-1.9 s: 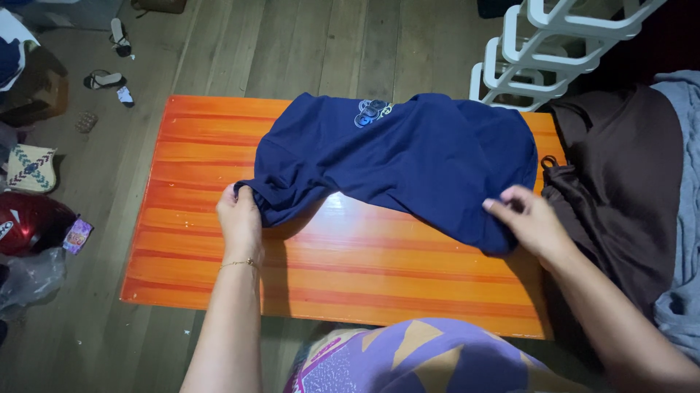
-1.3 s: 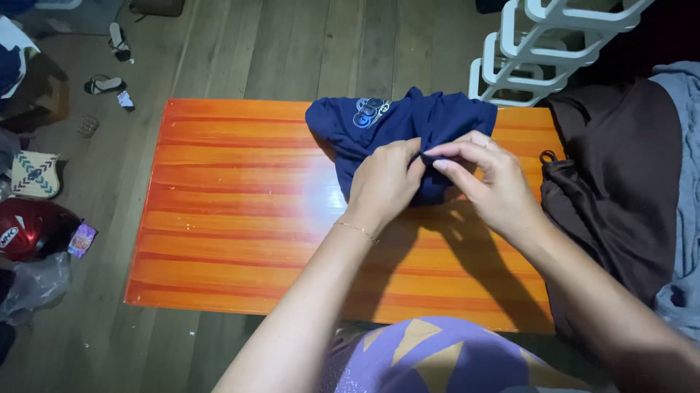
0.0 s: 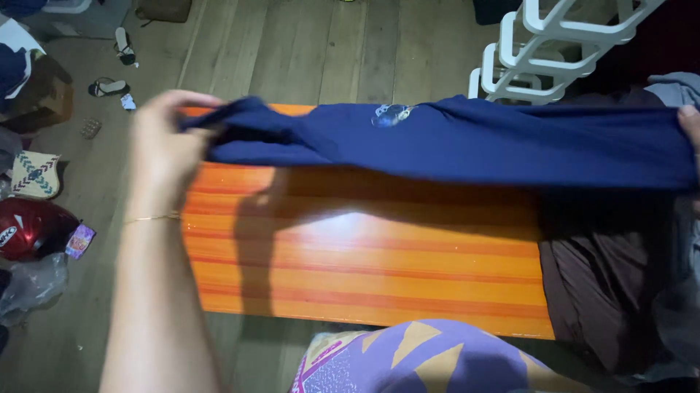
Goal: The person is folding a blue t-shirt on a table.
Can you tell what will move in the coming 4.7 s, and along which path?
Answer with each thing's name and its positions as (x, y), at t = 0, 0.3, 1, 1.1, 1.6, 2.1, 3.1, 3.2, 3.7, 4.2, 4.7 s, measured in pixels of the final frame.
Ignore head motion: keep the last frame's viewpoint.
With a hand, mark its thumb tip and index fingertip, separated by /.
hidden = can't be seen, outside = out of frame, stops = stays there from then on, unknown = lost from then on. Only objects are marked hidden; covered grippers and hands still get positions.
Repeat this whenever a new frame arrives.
navy blue t-shirt: (432, 142) (414, 127) (377, 157) (376, 158) (374, 156) (381, 149) (410, 151) (410, 148) (439, 128) (411, 168) (418, 155)
left hand: (218, 129)/(215, 105) (133, 98)/(127, 77) (183, 165)/(166, 161) (202, 175)/(174, 174) (307, 194)/(285, 177) (307, 182)/(289, 163) (342, 151)/(328, 143) (331, 161)/(318, 148) (269, 125)/(272, 108) (287, 186)/(293, 177) (286, 185)/(294, 176)

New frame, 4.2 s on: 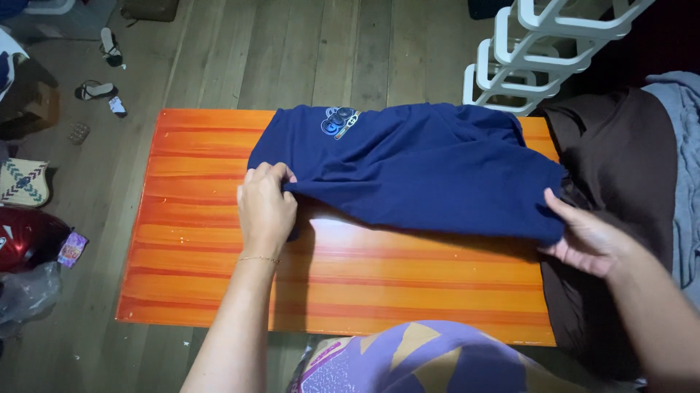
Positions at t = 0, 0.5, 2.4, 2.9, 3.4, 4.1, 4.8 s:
navy blue t-shirt: (407, 169) (414, 157) (399, 104) (384, 162) (384, 165) (383, 172) (393, 110)
left hand: (281, 191)/(287, 181) (280, 190)/(289, 181) (149, 76)/(169, 56) (242, 161)/(255, 159) (238, 161)/(248, 156) (243, 196)/(240, 182) (221, 62)/(251, 79)
right hand: (541, 194)/(525, 202) (582, 145)/(567, 159) (641, 53)/(635, 19) (469, 214)/(484, 177) (497, 215)/(493, 181) (494, 238)/(515, 251) (585, 39)/(560, 54)

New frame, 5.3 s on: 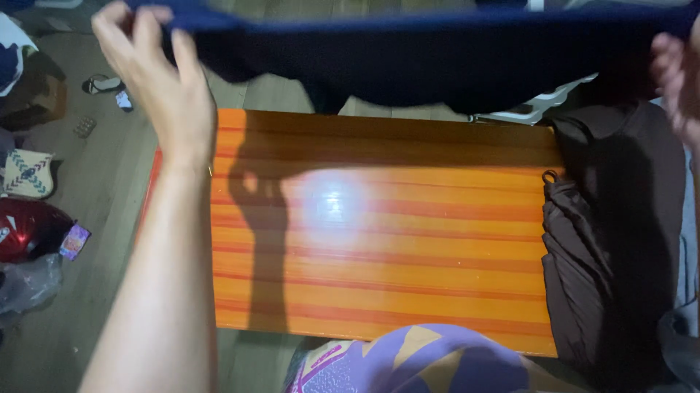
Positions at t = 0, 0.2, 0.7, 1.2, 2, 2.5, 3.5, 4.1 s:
navy blue t-shirt: (405, 55) (412, 127) (406, 187) (409, 222) (405, 211) (410, 216) (399, 199) (415, 196)
left hand: (182, 36)/(171, 34) (222, 121)/(217, 130) (267, 261)/(265, 246) (282, 258)/(262, 255) (241, 148)/(240, 162) (283, 160)/(287, 171) (211, 161)/(191, 167) (257, 194)/(262, 199)
right hand: (676, 57)/(641, 66) (648, 143)/(633, 139) (561, 259)/(560, 260) (553, 248)/(555, 246) (569, 153)/(576, 159) (556, 167)/(556, 171) (563, 176)/(566, 182) (575, 218)/(581, 229)

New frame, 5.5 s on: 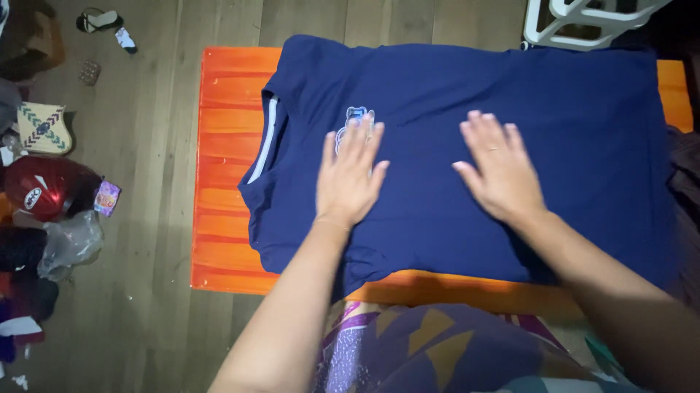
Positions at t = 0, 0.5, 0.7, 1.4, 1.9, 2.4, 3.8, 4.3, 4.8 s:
navy blue t-shirt: (448, 164) (448, 164) (448, 164) (448, 164) (448, 164) (434, 175) (463, 148) (478, 76) (463, 119)
left hand: (385, 165)/(377, 123) (315, 156)/(289, 121) (371, 153)/(349, 113) (335, 165)/(318, 126) (411, 241)/(403, 220) (414, 270)/(414, 260) (303, 210)/(308, 183) (245, 36)/(236, 6) (227, 181)/(245, 156)
right hand: (459, 166)/(469, 122) (582, 149)/(616, 119) (500, 154)/(524, 114) (584, 160)/(617, 127) (519, 210)/(521, 190) (451, 312)/(442, 268) (678, 199)/(647, 178) outside unknown

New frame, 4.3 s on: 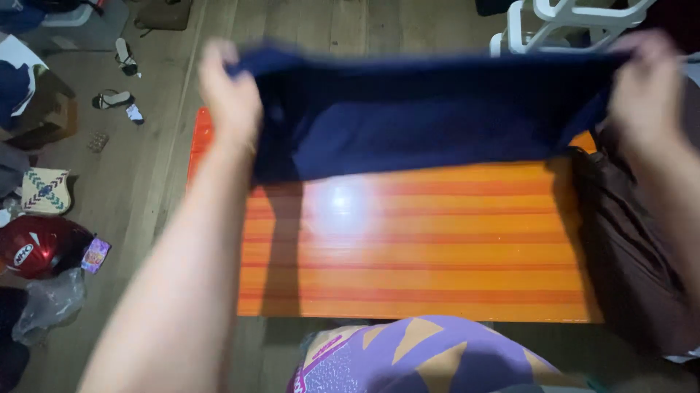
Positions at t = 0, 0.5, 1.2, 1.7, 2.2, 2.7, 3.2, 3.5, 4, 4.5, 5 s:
navy blue t-shirt: (427, 109) (408, 135) (405, 172) (407, 146) (400, 149) (398, 145) (391, 145) (391, 144) (398, 144) (407, 147) (410, 148)
left hand: (236, 79)/(230, 58) (212, 179)/(227, 159) (242, 235)/(248, 225) (255, 161)/(252, 171) (223, 202)/(218, 200) (207, 205)/(203, 207) (218, 207)/(210, 200) (196, 206)/(186, 195) (251, 179)/(237, 180) (269, 183)/(243, 180) (271, 171)/(271, 170)

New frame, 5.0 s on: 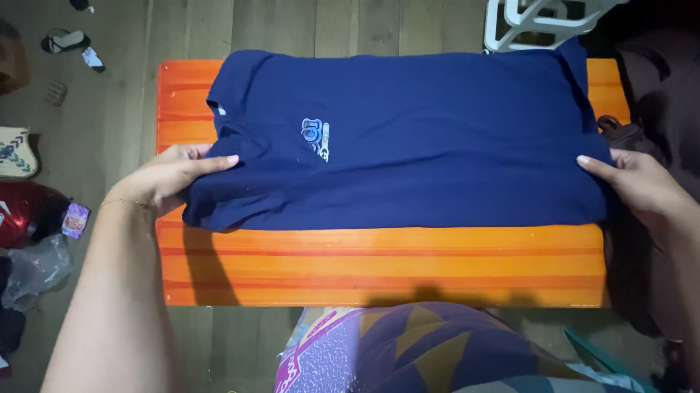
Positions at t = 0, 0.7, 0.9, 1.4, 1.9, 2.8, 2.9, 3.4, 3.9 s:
navy blue t-shirt: (402, 142) (404, 120) (403, 115) (408, 119) (407, 141) stops
left hand: (239, 165)/(242, 160) (199, 82)/(193, 55) (215, 136)/(200, 135) (199, 175)/(196, 183) (209, 221)/(206, 225) (221, 187)/(204, 185) (230, 177)/(198, 160) (397, 187)/(392, 145) (274, 179)/(240, 143)
right hand: (582, 161)/(579, 165) (609, 120)/(600, 132) (584, 140)/(578, 145) (606, 153)/(595, 157) (600, 185)/(598, 180) (597, 172)/(601, 175) (598, 166)/(609, 169) (409, 185)/(410, 144) (546, 170)/(570, 132)

